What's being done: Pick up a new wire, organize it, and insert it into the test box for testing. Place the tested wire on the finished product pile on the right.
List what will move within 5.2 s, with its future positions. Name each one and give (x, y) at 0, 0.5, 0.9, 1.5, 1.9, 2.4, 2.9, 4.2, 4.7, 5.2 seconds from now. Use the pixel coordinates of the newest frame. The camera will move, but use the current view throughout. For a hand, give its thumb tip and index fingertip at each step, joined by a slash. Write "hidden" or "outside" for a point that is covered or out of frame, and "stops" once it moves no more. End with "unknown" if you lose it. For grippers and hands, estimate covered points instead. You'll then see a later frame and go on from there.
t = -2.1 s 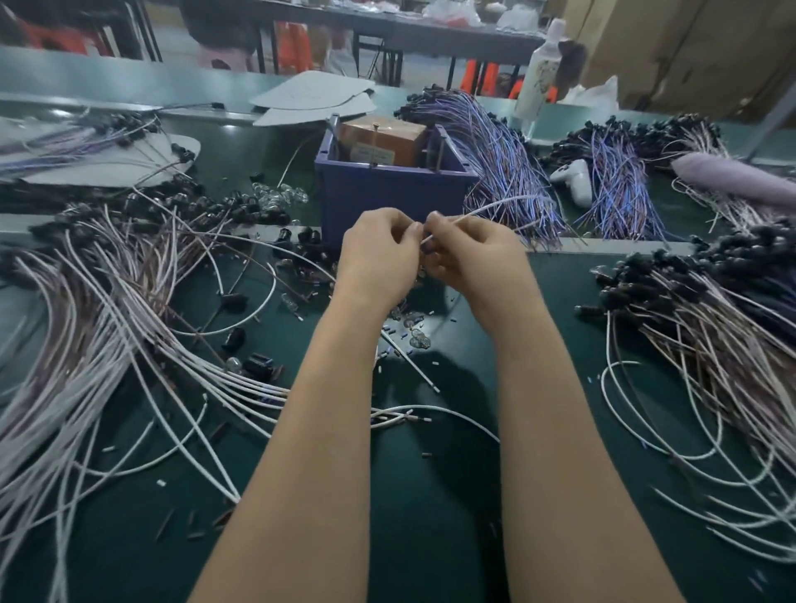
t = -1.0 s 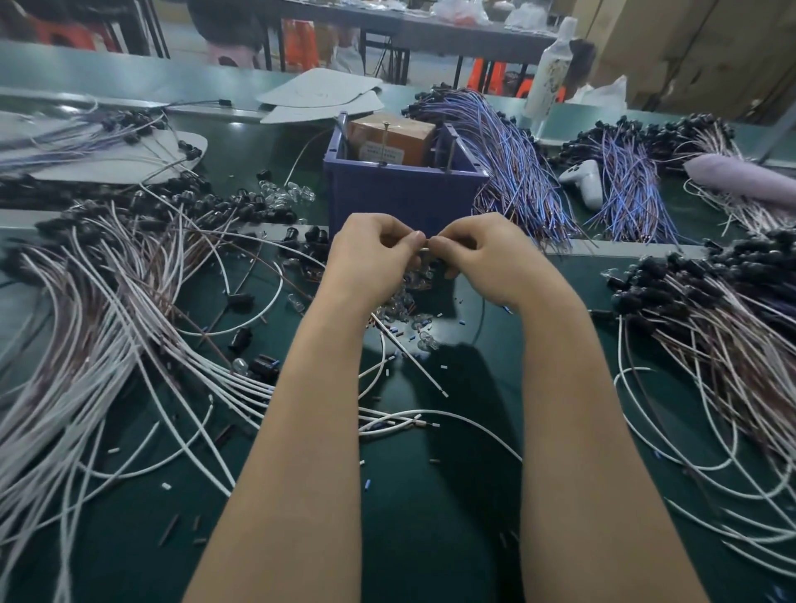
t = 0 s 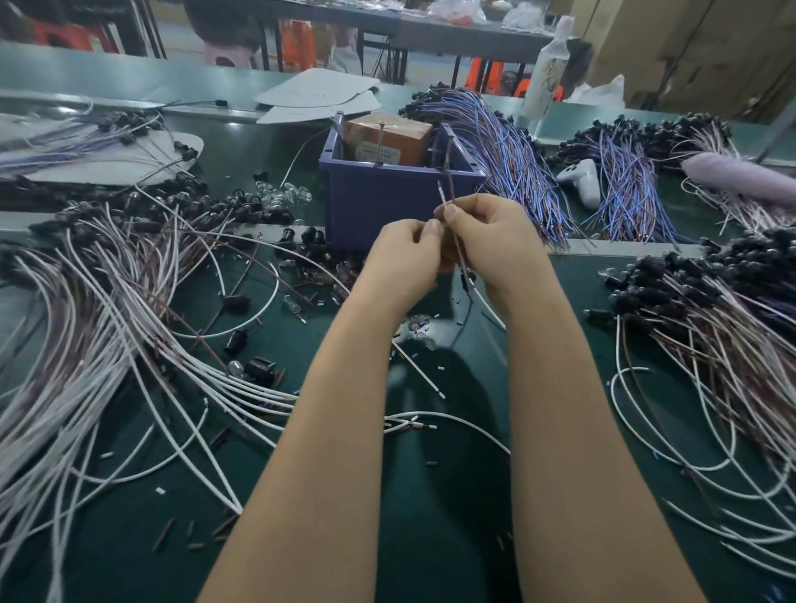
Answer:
white and brown wire with black bulb socket: (475, 292) (469, 316) (468, 317) (413, 316) (416, 310) (419, 310) (419, 311) (481, 253) (654, 315) outside
left hand: (437, 223)/(450, 238) (379, 212)/(399, 250) (344, 199)/(365, 199) (362, 204)/(377, 210) (371, 205)/(383, 210) (377, 207)/(392, 211) (379, 210)/(392, 209) (486, 194)/(486, 216) unknown
right hand: (443, 212)/(432, 217) (468, 202)/(458, 204) (492, 244)/(487, 255) (442, 234)/(437, 244) (455, 215)/(459, 189) (454, 211)/(447, 188) (457, 209)/(450, 188) (490, 180)/(493, 182) unknown

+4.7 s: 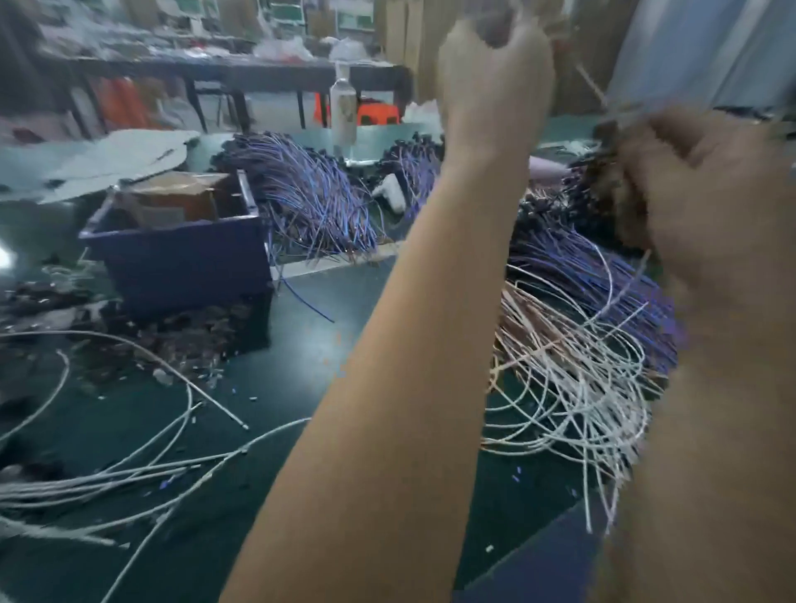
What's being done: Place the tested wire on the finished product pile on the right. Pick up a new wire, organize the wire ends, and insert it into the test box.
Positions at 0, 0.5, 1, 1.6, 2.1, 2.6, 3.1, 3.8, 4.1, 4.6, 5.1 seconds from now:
white and brown wire with black bulb socket: (413, 296) (536, 303) hidden hidden hidden hidden hidden hidden hidden hidden hidden
white and brown wire with black bulb socket: hidden hidden hidden (13, 338) (19, 333) (64, 288) (109, 253) (115, 283) (110, 304) (105, 301) (165, 297)

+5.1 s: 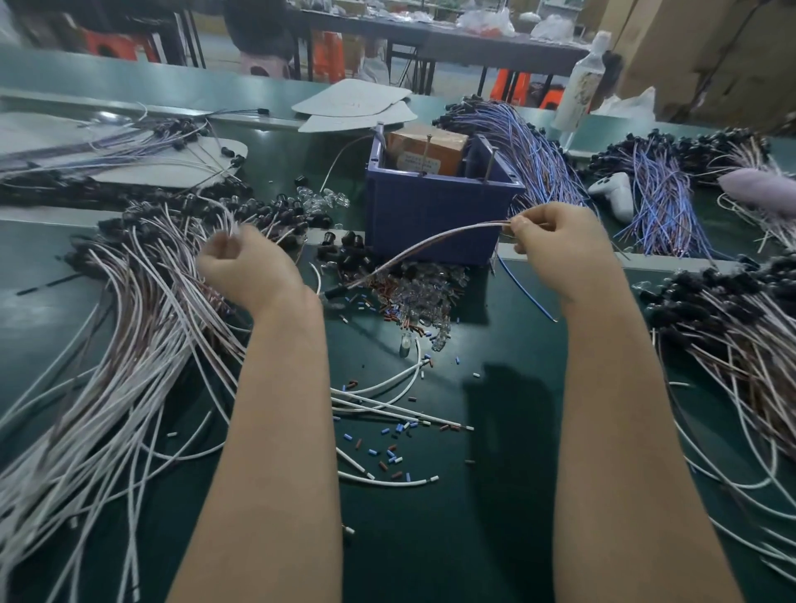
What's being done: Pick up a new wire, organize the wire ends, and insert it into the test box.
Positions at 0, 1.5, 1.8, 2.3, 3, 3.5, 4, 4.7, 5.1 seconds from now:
white and brown wire with black bulb socket: (420, 245) (416, 208) (460, 257) (455, 324) (418, 351) (418, 332) (456, 383) (446, 390) (427, 366)
left hand: (250, 231)/(230, 227) (378, 194)/(386, 206) (439, 229)/(448, 246) (398, 189)/(412, 195) (449, 228)/(459, 242) (432, 224)/(443, 236) (417, 200)/(431, 205) (425, 239)/(438, 262) (392, 217)/(410, 233)
right hand: (513, 212)/(504, 221) (497, 214)/(462, 251) (539, 195)/(528, 189) (416, 291)/(410, 316) (452, 229)/(446, 236) (511, 223)/(503, 254) (403, 234)/(386, 247) (467, 222)/(446, 229) (486, 230)/(464, 223)

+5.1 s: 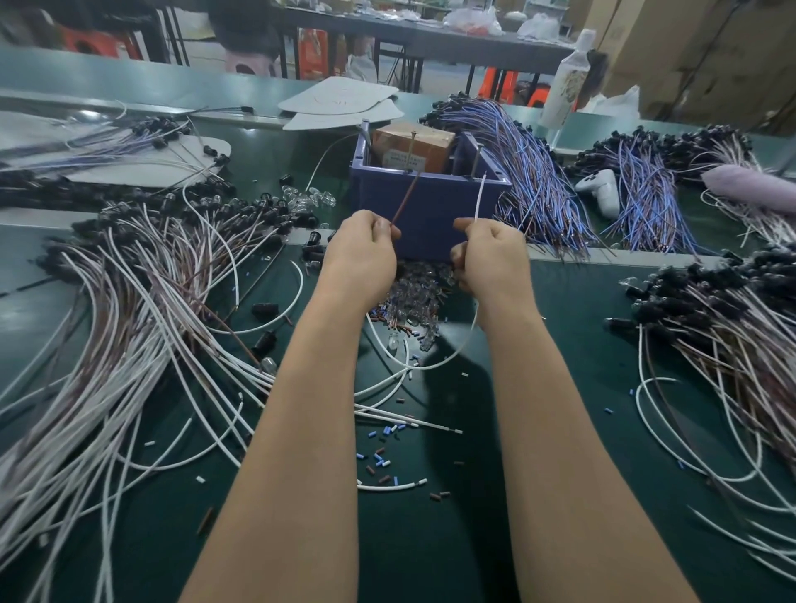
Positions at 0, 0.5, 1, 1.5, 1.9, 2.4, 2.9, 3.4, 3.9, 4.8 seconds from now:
white and brown wire with black bulb socket: (417, 367) (421, 383) (424, 380) (425, 381) (428, 381) stops
left hand: (378, 216)/(397, 232) (368, 215)/(380, 244) (383, 219)/(394, 244) (388, 220)/(395, 244) (396, 221)/(398, 238) (408, 225)/(409, 244) (410, 228)/(411, 243) (409, 227)/(410, 243) (412, 228)/(411, 244) (434, 253)/(431, 268)
right hand: (473, 228)/(451, 221) (479, 224)/(475, 206) (482, 225)/(483, 200) (475, 223)/(475, 195) (476, 225)/(475, 201) (482, 223)/(479, 201) (479, 226)/(475, 203) (477, 220)/(473, 195) (476, 222)/(471, 197) (489, 215)/(474, 211)

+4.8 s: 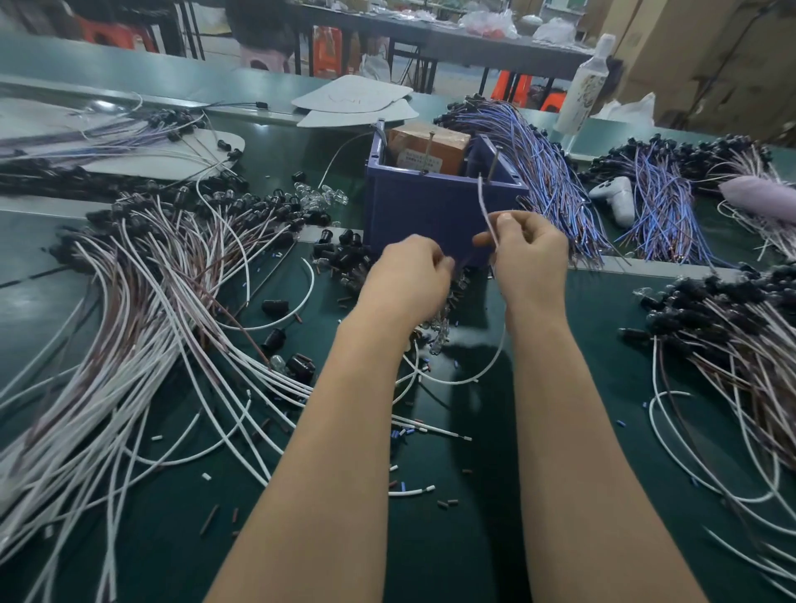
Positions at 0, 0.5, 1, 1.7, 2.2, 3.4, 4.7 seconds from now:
white and brown wire with black bulb socket: (442, 383) (407, 352) (420, 364) (400, 371) (401, 373) (385, 376) (380, 383)
small clear glass bulb: hidden hidden (457, 385) (457, 385) (433, 355) hidden hidden
left hand: (447, 255)/(443, 270) (369, 281)/(341, 291) (447, 248)/(442, 251) (431, 259)/(444, 245) (424, 263)/(444, 248) (442, 237)/(448, 239) (434, 245)/(440, 253)
right hand: (504, 218)/(490, 214) (466, 210)/(451, 213) (435, 226)/(434, 237) (428, 370)/(461, 372) (433, 341)/(435, 348) (448, 214)/(445, 219) (437, 229)/(440, 237)

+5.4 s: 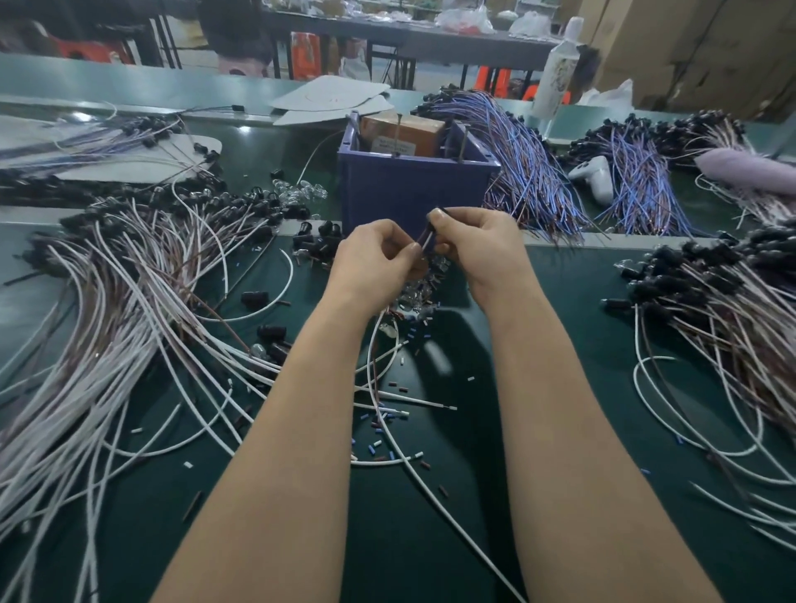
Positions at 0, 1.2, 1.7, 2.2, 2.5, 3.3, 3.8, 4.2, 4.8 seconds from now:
white and brown wire with black bulb socket: (372, 379) (371, 369) (381, 367) (398, 356) (439, 338) (430, 348) (414, 344) (413, 349) (401, 356)
small clear glass bulb: hidden hidden hidden hidden (432, 208) (428, 193) (436, 189) (441, 187) (442, 175)
left hand: (416, 244)/(418, 253) (420, 241)/(418, 246) (423, 249)/(422, 250) (428, 206)/(429, 186) (420, 216)/(425, 201) (423, 215)/(426, 201) (428, 214)/(440, 193) (427, 205)/(434, 195) (427, 191)/(434, 179)
right hand: (428, 215)/(426, 219) (422, 205)/(428, 209) (426, 200)/(433, 204) (447, 194)/(438, 185) (445, 220)/(427, 209) (437, 189)/(430, 180) (444, 190)/(429, 181) (450, 185)/(444, 170) (444, 171)/(442, 179)

